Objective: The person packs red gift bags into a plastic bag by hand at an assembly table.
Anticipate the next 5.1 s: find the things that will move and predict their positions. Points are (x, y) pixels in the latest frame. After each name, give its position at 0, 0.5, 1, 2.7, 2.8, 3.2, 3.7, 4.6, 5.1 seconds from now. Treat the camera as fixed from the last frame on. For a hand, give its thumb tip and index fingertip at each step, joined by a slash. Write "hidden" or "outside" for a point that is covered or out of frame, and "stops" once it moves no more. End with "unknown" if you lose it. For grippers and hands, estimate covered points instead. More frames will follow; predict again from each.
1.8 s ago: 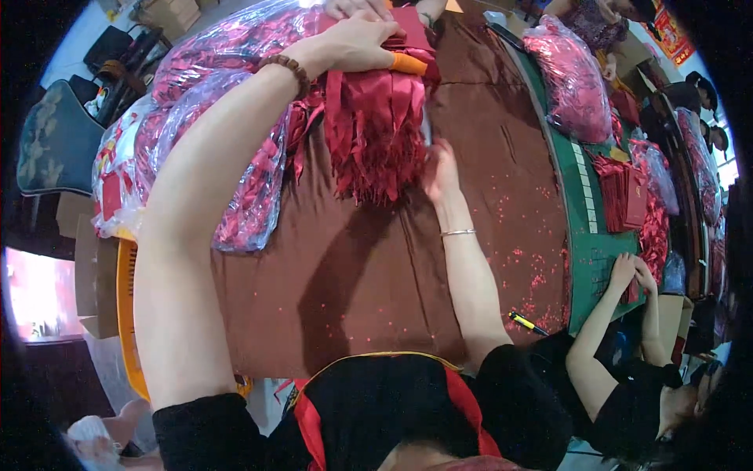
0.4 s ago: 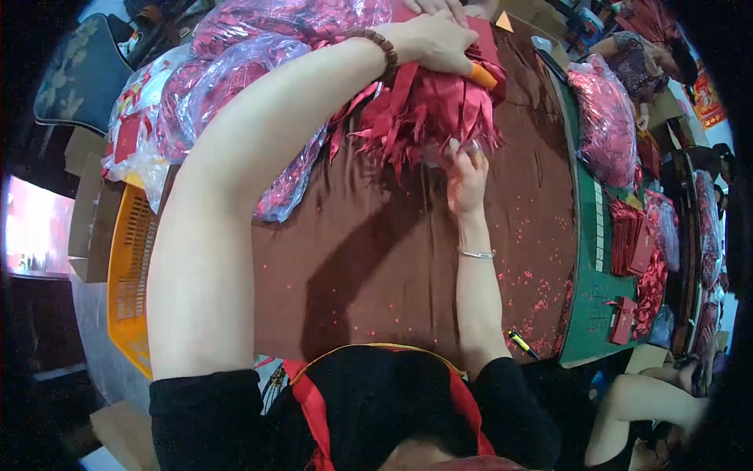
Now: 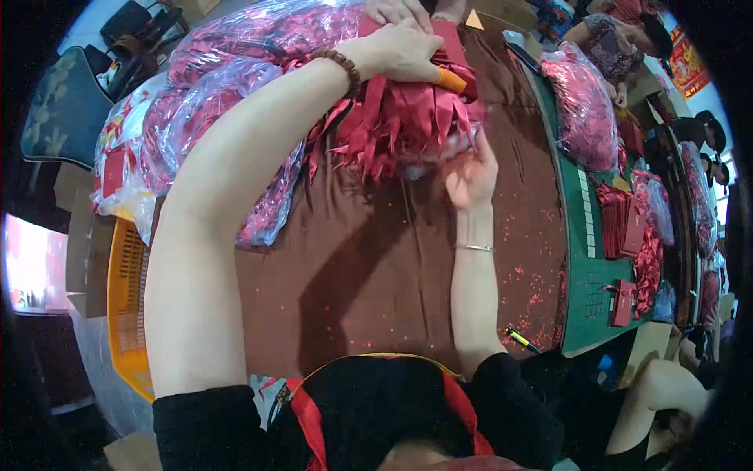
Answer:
clear plastic bag: (440, 153) (402, 175) (379, 169) (400, 112) (428, 115) (413, 109) (416, 102) (407, 94) (397, 80)
stack of red gift bags with ribbon handles: (412, 94) (408, 97) (406, 97) (391, 90) (418, 92) (408, 88) (408, 101) (407, 102) (392, 96)
left hand: (454, 80)/(430, 50) (454, 78)/(434, 49) (461, 86)/(436, 52) (402, 40)/(414, 26) (426, 41)/(437, 45) (431, 69)/(453, 57) (445, 81)/(452, 66) (429, 91)/(441, 64) (400, 65)/(405, 68)
right hand: (480, 127)/(467, 116) (386, 184)/(397, 168) (372, 166)/(365, 163) (463, 101)/(457, 107) (467, 101)/(458, 112) (484, 93)/(477, 109) (486, 23)/outside (415, 53)/(435, 35) outside/(392, 7)

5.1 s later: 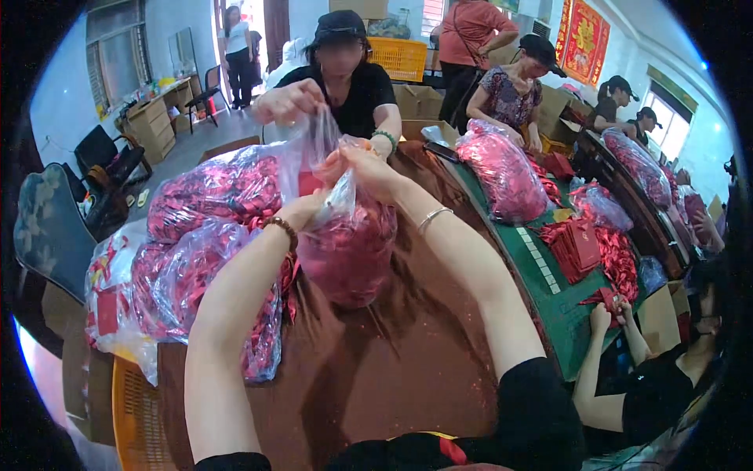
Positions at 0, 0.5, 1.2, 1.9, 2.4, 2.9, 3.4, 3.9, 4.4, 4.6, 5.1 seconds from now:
clear plastic bag: (344, 224) (339, 227) (337, 231) (334, 222) (345, 225) (350, 232) (361, 235) (352, 228) (359, 225) (369, 226) (363, 226)
stack of red gift bags with ribbon handles: (344, 235) (343, 241) (342, 246) (343, 238) (347, 244) (350, 246) (360, 251) (352, 244) (358, 244) (370, 244) (367, 246)
left hand: (343, 209)/(348, 209) (348, 189)/(360, 189) (328, 200)/(327, 186) (224, 192)/(233, 164) (302, 157)/(307, 157) (340, 155)/(345, 160) (354, 156)/(349, 171) (343, 162)/(340, 177) (356, 179)/(350, 184) (368, 178)/(362, 182) (359, 165)/(354, 168)
right hand: (347, 140)/(326, 160) (357, 142)/(334, 150) (342, 159)/(331, 173) (348, 152)/(341, 170) (340, 164)/(339, 172) (342, 180)/(342, 186) (405, 145)/(388, 153) (365, 168)/(368, 165) (389, 148)/(376, 119) (377, 162)/(371, 150) (364, 141)/(351, 145)

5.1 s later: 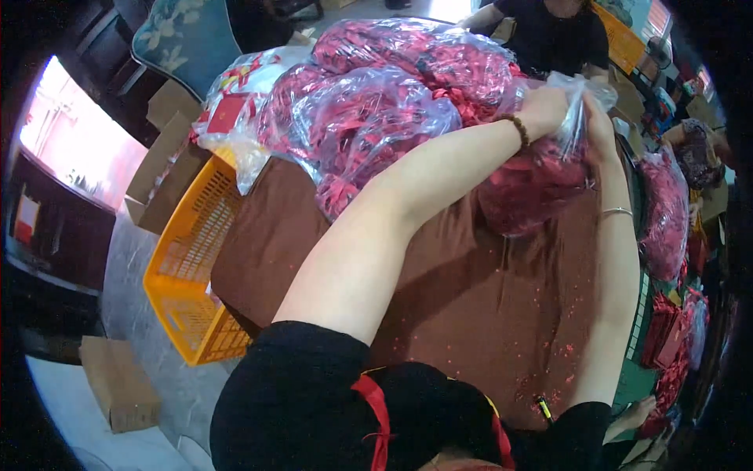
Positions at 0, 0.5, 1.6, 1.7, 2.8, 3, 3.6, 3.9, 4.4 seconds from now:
clear plastic bag: (541, 162) (537, 159) (488, 278) (483, 268) (457, 267) (450, 258) (465, 275) (467, 291) (466, 271)
stack of red gift bags with ribbon handles: (534, 183) (528, 184) (476, 303) (471, 295) (454, 302) (449, 294) (453, 302) (457, 314) (452, 298)
left hand: (567, 108)/(559, 108) (503, 46)/(520, 54) (499, 123)/(516, 139) (504, 122)/(520, 140) (267, 184)/(344, 30) (352, 245)/(377, 120) (400, 118)/(448, 123) (434, 122)/(470, 158) (512, 220)/(526, 195)
right hand: (584, 91)/(570, 86) (599, 106)/(585, 99) (560, 183)/(535, 168) (546, 191)/(524, 172) (509, 198)/(487, 172) (511, 186)/(495, 160) (569, 200)/(538, 171) (603, 223)/(578, 195) (556, 166)/(486, 155)

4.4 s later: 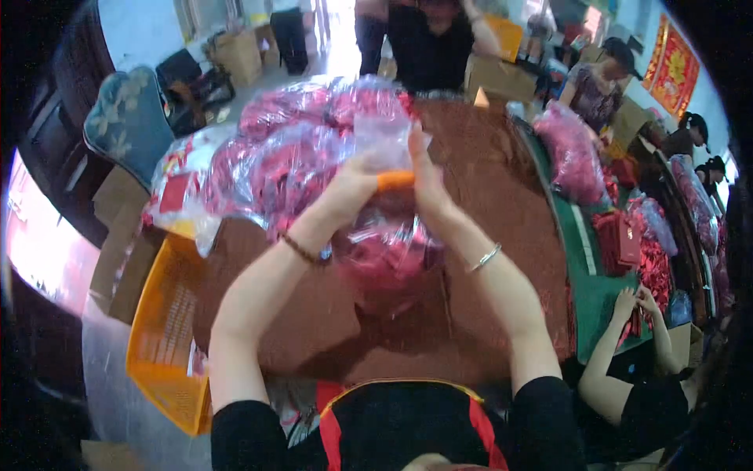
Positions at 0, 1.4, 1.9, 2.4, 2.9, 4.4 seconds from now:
clear plastic bag: (388, 226) (389, 241) (387, 246) (377, 242) (387, 231) (413, 249)
stack of red gift bags with ribbon handles: (387, 250) (390, 262) (391, 266) (384, 260) (391, 251) (412, 272)
left hand: (403, 176)/(409, 159) (403, 158)/(407, 153) (415, 156)/(417, 150) (393, 140)/(399, 143) (356, 141)/(381, 131) (407, 168)/(416, 167)
right hand: (414, 128)/(376, 147) (415, 156)/(416, 122) (401, 167)/(407, 122) (397, 184)/(410, 109) (409, 154)/(393, 169) (430, 185)/(422, 179)

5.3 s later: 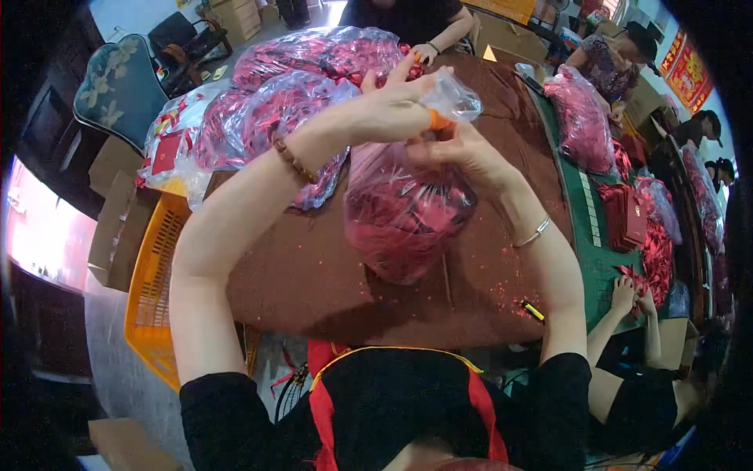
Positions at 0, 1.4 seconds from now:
left hand: (441, 115)/(452, 101) (383, 114)/(391, 114)
right hand: (416, 149)/(402, 126) (406, 122)/(403, 130)

